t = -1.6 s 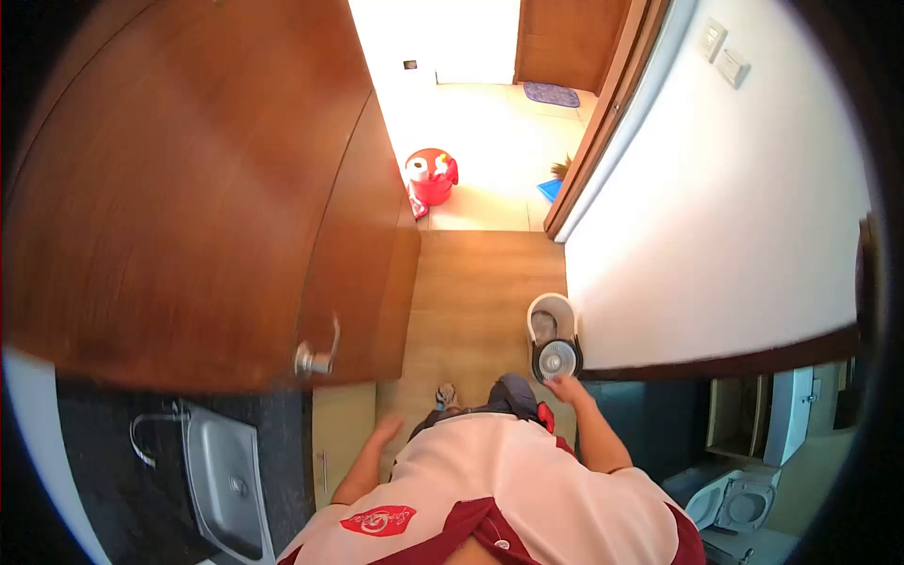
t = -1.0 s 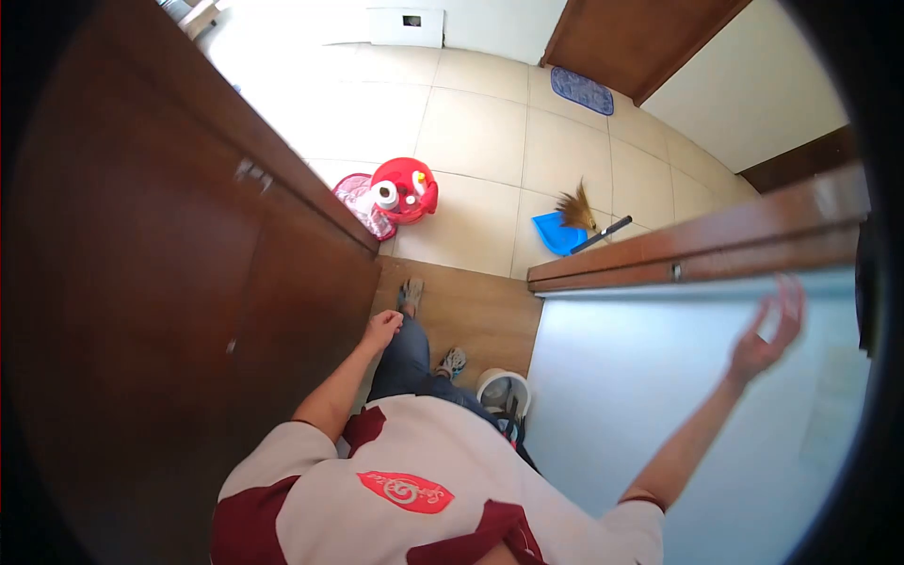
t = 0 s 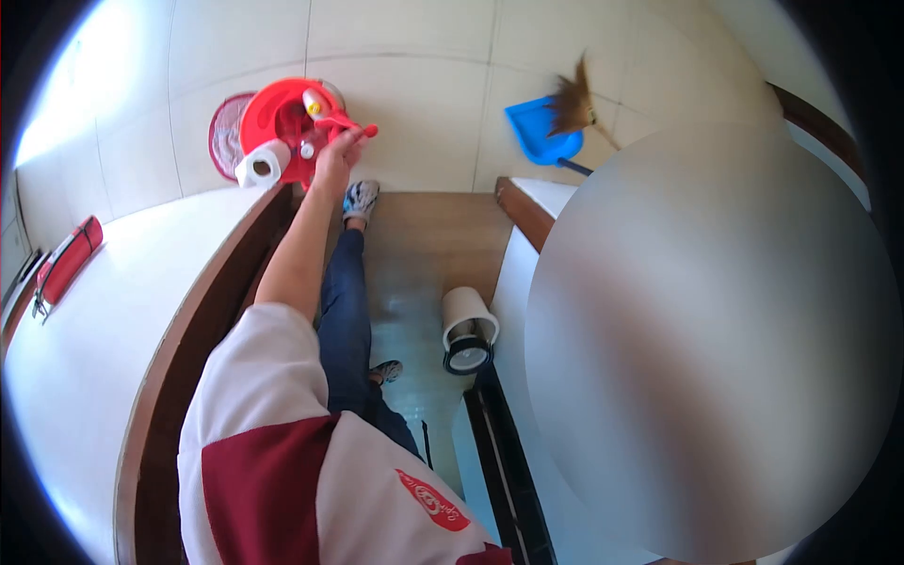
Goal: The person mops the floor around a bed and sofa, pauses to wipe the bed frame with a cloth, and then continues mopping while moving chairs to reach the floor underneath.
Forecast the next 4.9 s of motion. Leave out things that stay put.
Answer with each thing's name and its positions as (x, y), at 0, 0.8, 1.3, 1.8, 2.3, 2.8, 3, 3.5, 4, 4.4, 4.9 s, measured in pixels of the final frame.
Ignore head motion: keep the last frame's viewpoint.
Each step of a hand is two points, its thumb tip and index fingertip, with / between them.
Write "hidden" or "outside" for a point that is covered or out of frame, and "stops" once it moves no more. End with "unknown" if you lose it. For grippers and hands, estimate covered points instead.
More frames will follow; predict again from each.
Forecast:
red cleaning cloth: (343, 127) (468, 500) (440, 511) (424, 520) (430, 525) (426, 517) (433, 520) (449, 519) (449, 524) (462, 525) (460, 516)
left hand: (357, 144)/(366, 143) (457, 550)/(456, 540) (444, 534)/(445, 533) (434, 539)/(433, 538) (440, 537)/(434, 535) (435, 529)/(433, 526) (445, 529)/(444, 527) (458, 529)/(459, 527) (457, 533)/(457, 531) (465, 535)/(465, 534) (473, 521)/(473, 521)
right hand: (732, 560)/outside (450, 541)/(454, 539) (434, 543)/(435, 541) (412, 544)/(411, 542) (421, 543)/(426, 538) (424, 534)/(424, 532) (431, 534)/(431, 534) (446, 529)/(447, 529) (448, 534)/(448, 533) (460, 532)/(462, 531) (450, 526)/(450, 526)

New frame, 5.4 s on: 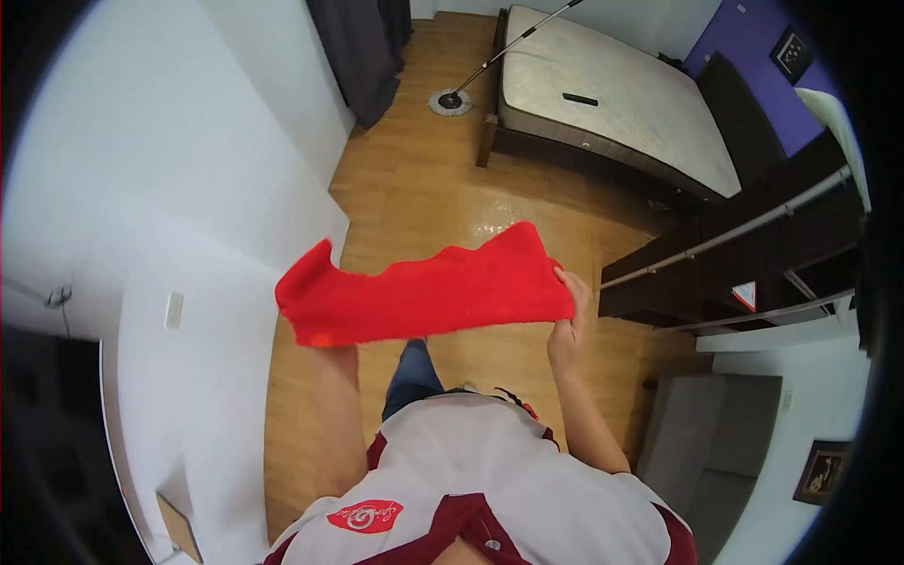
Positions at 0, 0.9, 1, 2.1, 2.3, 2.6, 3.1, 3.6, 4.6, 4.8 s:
red cleaning cloth: (431, 297) (478, 93) (476, 98) (482, 112) (490, 114) (491, 116) (485, 118) stops
left hand: (306, 303)/(315, 280) (445, 77)/(458, 79) (448, 85)/(460, 88) (486, 102)/(490, 110) (492, 110)/(491, 116) (490, 117)/(491, 118) (482, 115)/(484, 116) (479, 116)/(481, 117) (473, 110)/(480, 112) (469, 116)/(476, 117)
right hand: (551, 297)/(545, 273) (518, 101)/(510, 96) (512, 110)/(504, 107) (502, 124)/(498, 125) (503, 121)/(499, 121) (502, 119)/(499, 120) (494, 119)/(493, 123) (483, 118)/(494, 115) (480, 112)/(485, 107) (472, 111)/(478, 109)

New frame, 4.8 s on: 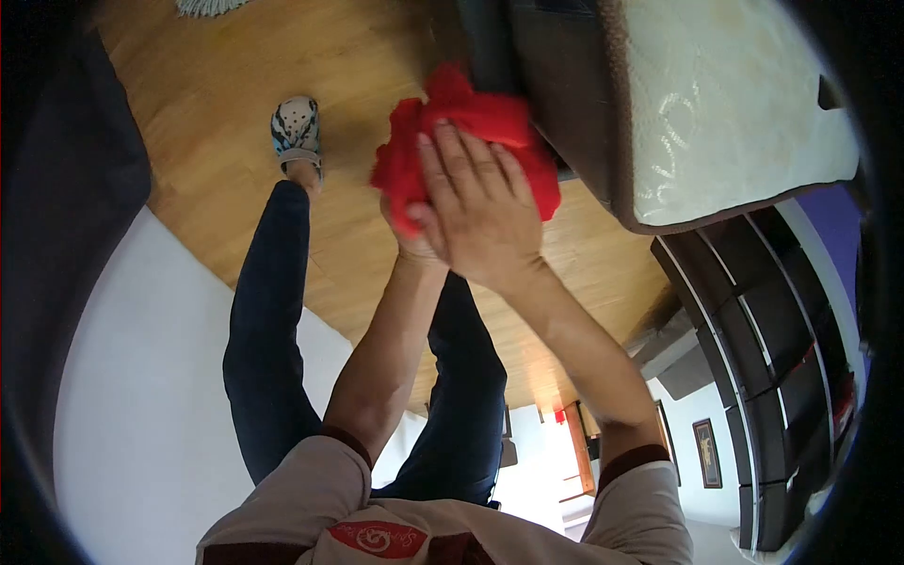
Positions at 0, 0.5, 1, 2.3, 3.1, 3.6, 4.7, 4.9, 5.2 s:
red cleaning cloth: (459, 124) (435, 130) (473, 143) (464, 343) (449, 477) (577, 463) (557, 467) (564, 474) (585, 467)
left hand: (395, 159)/(419, 128) (378, 143)/(398, 116) (486, 145)/(471, 122) (449, 308)/(469, 301) (407, 535)/(432, 509) (445, 492)/(437, 471) (690, 349)/(685, 321) (730, 356)/(729, 337) (702, 370)/(702, 362)
right hand: (417, 211)/(431, 143) (360, 206)/(389, 123) (469, 316)/(489, 278) (511, 372)/(485, 338) (445, 465)/(449, 443) (585, 458)/(595, 450) (563, 462)/(564, 459) (565, 473)/(567, 472) (533, 447)/(537, 443)

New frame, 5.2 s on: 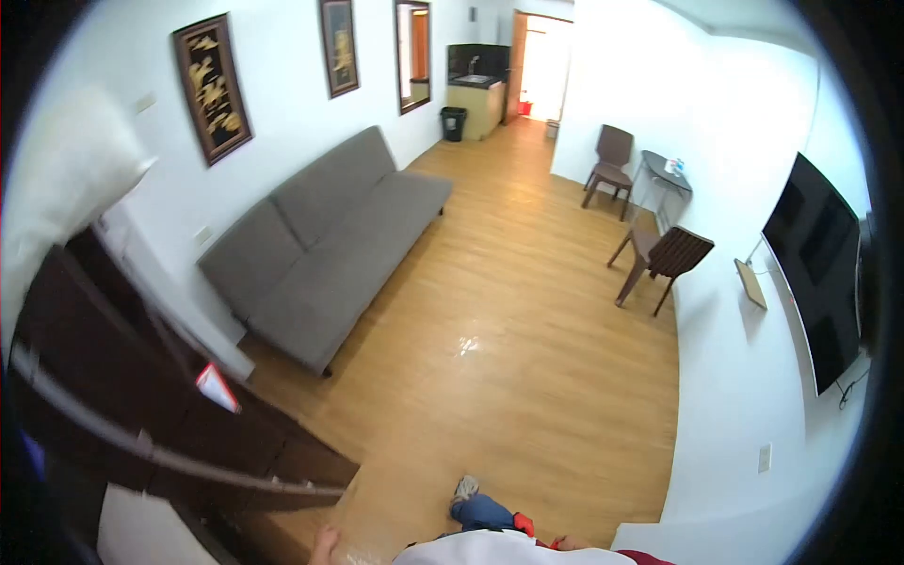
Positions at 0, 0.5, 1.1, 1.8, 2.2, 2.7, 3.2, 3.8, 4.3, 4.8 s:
red cleaning cloth: (533, 483) (515, 327) (542, 222) (514, 143) (566, 140) (541, 115) (546, 101) (545, 48) (554, 39) (533, 57)
left hand: (339, 523)/(340, 529) (428, 346)/(419, 333) (530, 197)/(543, 189) (514, 130)/(513, 130) (539, 122)/(538, 123) (489, 146)/(486, 148) (544, 87)/(543, 87) (542, 50)/(541, 45) (539, 44)/(539, 40) (511, 74)/(507, 73)
right hand: (551, 542)/(544, 546) (519, 306)/(513, 301) (545, 202)/(542, 201) (514, 126)/(516, 123) (560, 126)/(567, 128) (539, 102)/(542, 103) (543, 91)/(547, 92) (539, 47)/(542, 44) (544, 42)/(548, 40) (546, 51)/(553, 50)

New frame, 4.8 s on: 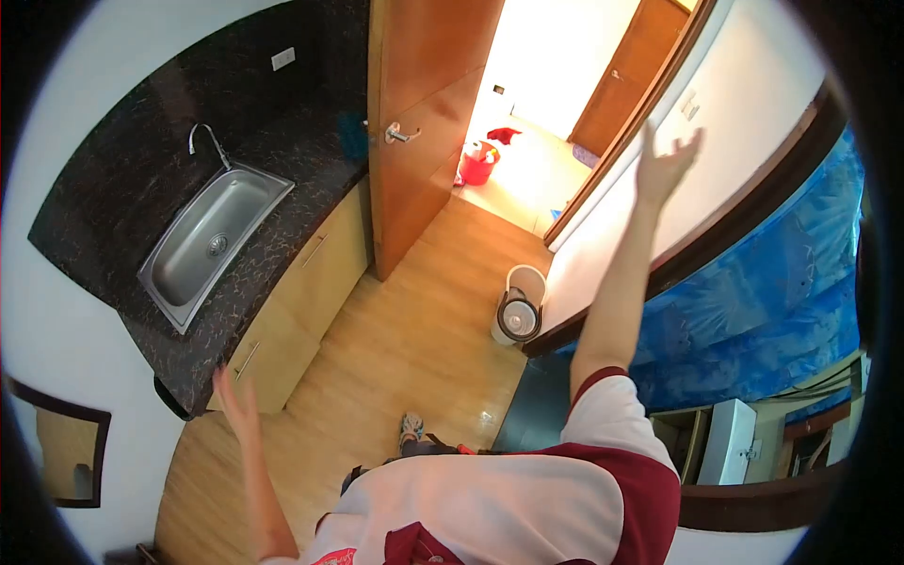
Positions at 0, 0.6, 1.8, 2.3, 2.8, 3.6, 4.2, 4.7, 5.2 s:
left hand: (249, 397)/(230, 384) (302, 545)/(286, 540) outside unknown
right hand: (646, 120)/(701, 129) (352, 542)/(399, 546) unknown

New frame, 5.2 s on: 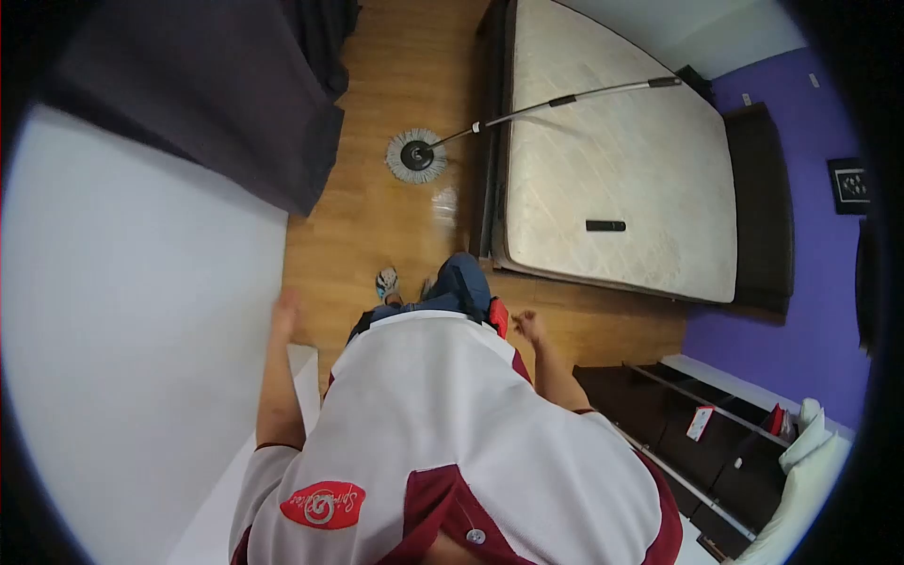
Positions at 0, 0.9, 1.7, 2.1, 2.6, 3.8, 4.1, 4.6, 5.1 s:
spin mop with metal handle: (525, 110) (532, 114) (433, 223) (463, 258) (456, 273) (492, 368) (414, 352) (546, 408) (553, 386)
left hand: (292, 296)/(296, 293) (364, 207)/(350, 215) (451, 222)/(447, 214) (488, 272)/(491, 258) (462, 281)/(463, 272) (497, 388)/(503, 380) (419, 365)/(420, 361) (556, 428)/(560, 420) (574, 405)/(578, 397)
right hand: (513, 313)/(514, 322) (673, 70)/(663, 70) (541, 230)/(542, 204) (550, 307)/(555, 284) (532, 346)/(535, 320) (532, 488)/(542, 462) (475, 458)/(475, 436) (601, 501)/(607, 488) (630, 475)/(636, 461)

